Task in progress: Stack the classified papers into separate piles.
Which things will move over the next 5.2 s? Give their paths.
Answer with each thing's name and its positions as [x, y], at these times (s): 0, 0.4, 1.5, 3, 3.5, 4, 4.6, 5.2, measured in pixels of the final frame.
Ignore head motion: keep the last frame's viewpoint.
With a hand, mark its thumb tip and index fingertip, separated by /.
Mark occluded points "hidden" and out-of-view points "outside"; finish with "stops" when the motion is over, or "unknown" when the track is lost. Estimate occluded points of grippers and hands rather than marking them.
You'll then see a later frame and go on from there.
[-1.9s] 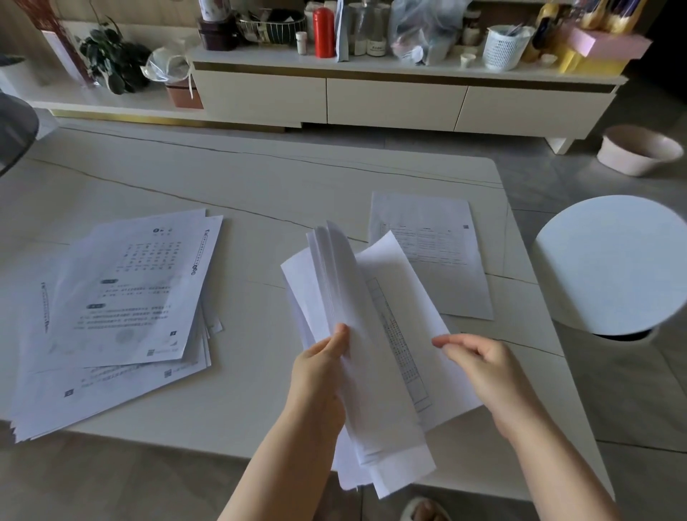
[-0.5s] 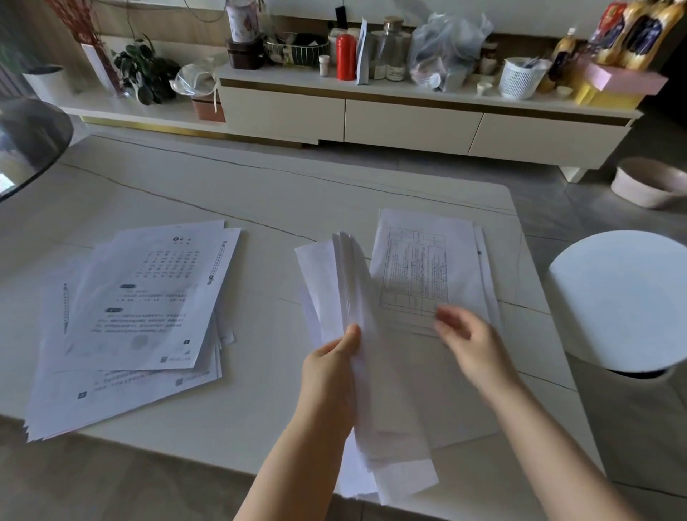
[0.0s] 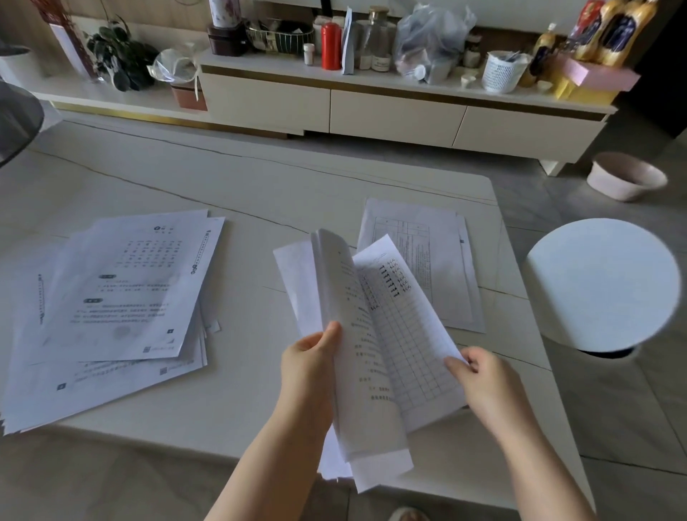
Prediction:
stack of white printed papers: [360, 360] [357, 356] [251, 373] [239, 367] [261, 356] [287, 359] [279, 371] [266, 374]
white sheet with title and paragraphs: hidden hidden hidden [312, 326] [396, 256] [364, 231] stops
left hand: [342, 324]/[350, 341] [344, 326]/[349, 338] [233, 349]/[242, 363] [218, 338]/[226, 356] [259, 318]/[267, 338] [295, 324]/[312, 341] [275, 336]/[294, 350] [244, 333]/[261, 349]
right hand: [448, 356]/[460, 377] [430, 386]/[426, 333] [334, 376]/[311, 346] [372, 339]/[370, 329] [443, 298]/[447, 290] [359, 343]/[365, 321] [296, 361]/[306, 352] [370, 337]/[377, 341]

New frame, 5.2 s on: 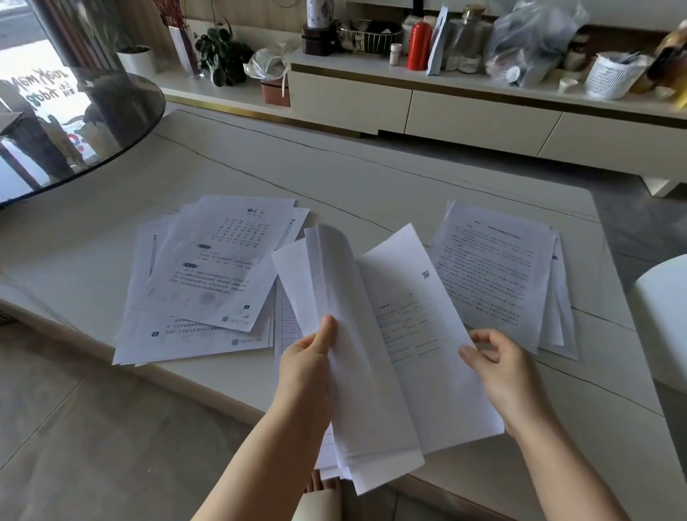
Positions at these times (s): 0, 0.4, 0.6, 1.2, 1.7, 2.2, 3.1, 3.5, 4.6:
stack of white printed papers: [354, 360] [367, 350] [375, 346] [403, 361] [373, 356] [373, 365] [359, 354] [375, 355] [335, 349]
white worksheet with small QR code: [424, 338] [475, 290] [522, 294] [594, 307] stops
white worksheet with small QR code: hidden hidden hidden hidden [453, 349] [435, 355] [489, 278] [523, 278] [610, 274]
left hand: [336, 317]/[351, 335] [351, 308]/[362, 327] [360, 306]/[374, 326] [407, 323]/[425, 346] [351, 315]/[347, 344] [364, 333]/[351, 349] [342, 317]/[330, 333] [361, 320]/[346, 331] [301, 308]/[286, 341]
right hand: [456, 342]/[464, 347] [533, 331]/[536, 328] [578, 329]/[572, 336] [420, 369]/[423, 344] [452, 352]/[474, 377] [435, 359]/[470, 305] [547, 318]/[541, 322] [571, 313]/[563, 320] [406, 355]/[417, 366]

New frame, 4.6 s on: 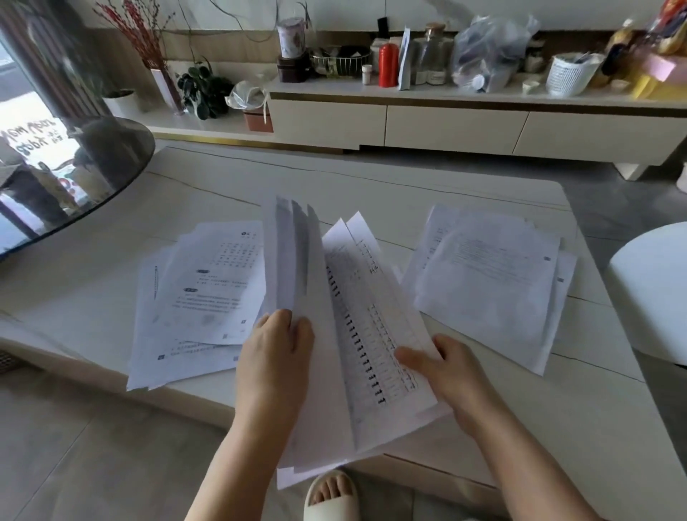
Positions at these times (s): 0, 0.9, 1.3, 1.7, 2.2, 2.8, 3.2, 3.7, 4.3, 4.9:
stack of white printed papers: [331, 349] [309, 364] [331, 367] [337, 372] [341, 372] [342, 372] [344, 373] [346, 372] [341, 370] [321, 352]
white lined form with handwritten entries: hidden [387, 341] [477, 293] [473, 301] [507, 300] [500, 303] [505, 302] [505, 304] [501, 302] [401, 339]
left hand: [296, 315]/[285, 345] [300, 344]/[295, 351] [335, 339]/[347, 290] [369, 349]/[370, 322] [424, 382]/[381, 341] [402, 374]/[379, 339] [422, 379]/[382, 340] [436, 384]/[383, 337] [409, 378]/[385, 347] [325, 333]/[329, 335]
right hand: [396, 349]/[408, 358] [445, 339]/[442, 337] [532, 337]/[529, 329] [543, 346]/[529, 330] [570, 352]/[556, 335] [569, 354]/[554, 338] [577, 355]/[563, 335] [577, 355]/[562, 334] [567, 352]/[553, 339] [453, 353]/[443, 339]

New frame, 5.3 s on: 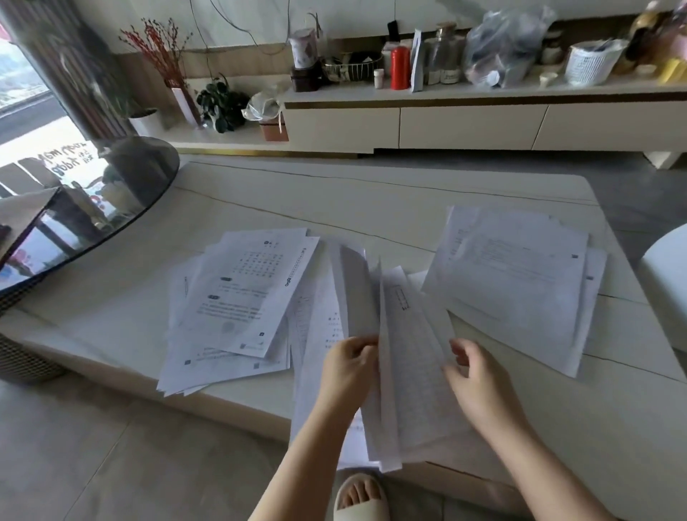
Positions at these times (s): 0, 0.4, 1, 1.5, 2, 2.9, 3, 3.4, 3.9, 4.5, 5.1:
stack of white printed papers: [354, 360] [371, 360] [363, 358] [365, 362] [366, 365] [364, 359] [368, 359] [368, 361] [364, 356] [363, 359] [363, 366]
left hand: [371, 349]/[388, 347] [383, 357]/[359, 314] [329, 351]/[302, 296] [362, 330]/[380, 347] [364, 333]/[381, 342] [352, 325]/[372, 334] [358, 320]/[384, 334] [356, 336]/[362, 329] [365, 317]/[367, 327] [377, 319]/[378, 330] [371, 331]/[353, 354]
right hand: [442, 362]/[447, 341] [394, 352]/[399, 331] [444, 351]/[471, 364] [359, 388]/[375, 344] [370, 368]/[393, 343] [388, 355]/[397, 317] [371, 360]/[376, 319] [384, 346]/[384, 350] [376, 354]/[387, 365] [379, 351]/[385, 357] [376, 352]/[372, 345]

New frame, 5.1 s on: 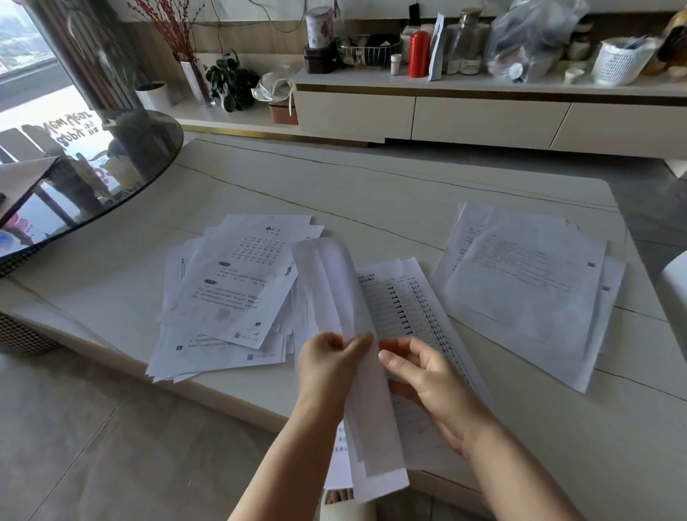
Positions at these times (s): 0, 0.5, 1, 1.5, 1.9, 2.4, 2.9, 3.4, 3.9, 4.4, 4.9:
stack of white printed papers: [363, 367] [359, 369] [376, 368] [372, 363] [368, 376] [359, 364] [374, 374] [382, 370] [379, 364] [381, 360] [385, 348]
white worksheet with small QR code: [526, 285] [526, 285] [526, 285] [526, 285] [526, 285] [526, 285] [526, 285] [525, 275] [536, 265] [537, 245] [479, 238]
left hand: [374, 331]/[353, 354] [333, 323]/[323, 349] [359, 304]/[370, 331] [342, 335]/[296, 285] [354, 311]/[354, 345] [309, 289]/[317, 318] [401, 338]/[400, 286] [471, 359]/[424, 330] [439, 348]/[421, 323] [431, 327]/[430, 335] [413, 312]/[425, 320]
right hand: [378, 355]/[374, 346] [415, 361]/[413, 353] [444, 347]/[445, 326] [440, 353]/[453, 320] [406, 325]/[390, 335] [447, 370]/[432, 363] [542, 362]/[536, 350] [534, 342]/[569, 315] [576, 325]/[581, 339] [584, 295]/[557, 282] [541, 279]/[523, 271]

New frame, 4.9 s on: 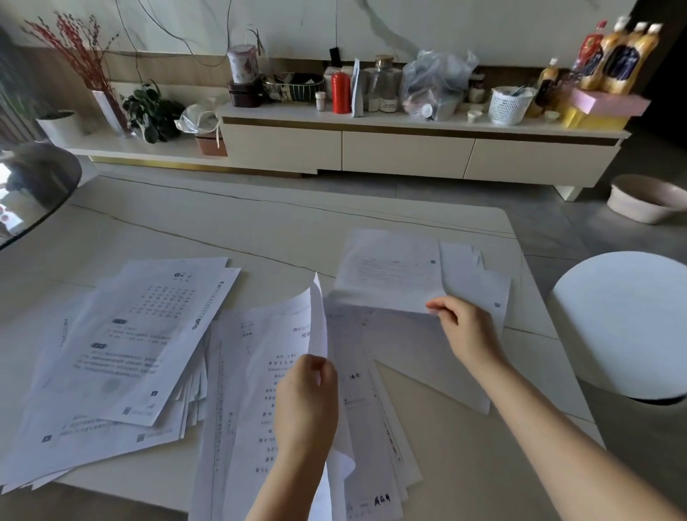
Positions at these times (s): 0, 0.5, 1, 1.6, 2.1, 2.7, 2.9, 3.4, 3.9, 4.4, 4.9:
stack of white printed papers: [290, 408] [277, 381] [306, 405] [322, 395] [328, 388] [318, 393] [318, 394] [300, 417] [234, 438] [282, 421] [311, 420]
white sheet with title and paragraphs: [459, 258] [459, 258] [459, 258] [438, 289] [446, 286] [457, 259] [487, 243] [521, 202] [348, 411] [293, 362] hidden
white worksheet with small QR code: [451, 333] [442, 311] [477, 371] [470, 373] stops
white worksheet with small QR code: [389, 274] [349, 268] stops
left hand: [321, 362]/[333, 369] [300, 340]/[314, 345] [342, 354]/[355, 360] [377, 366]/[384, 369] [385, 368]/[391, 371] [378, 371]/[386, 371] [371, 372]/[378, 373] [347, 381]/[352, 395] [221, 369]/[244, 331] [359, 412]/[338, 372] [325, 406]/[333, 364]
right hand: [447, 311]/[431, 304] [394, 326]/[403, 300] [447, 401]/[460, 396] [483, 303]/[501, 293] [486, 304]/[507, 294] [515, 263]/[516, 267] [558, 200]/[552, 209] [669, 111]/[665, 105] [432, 291]/[428, 293] [361, 324]/[349, 326] [398, 415]/[411, 395]

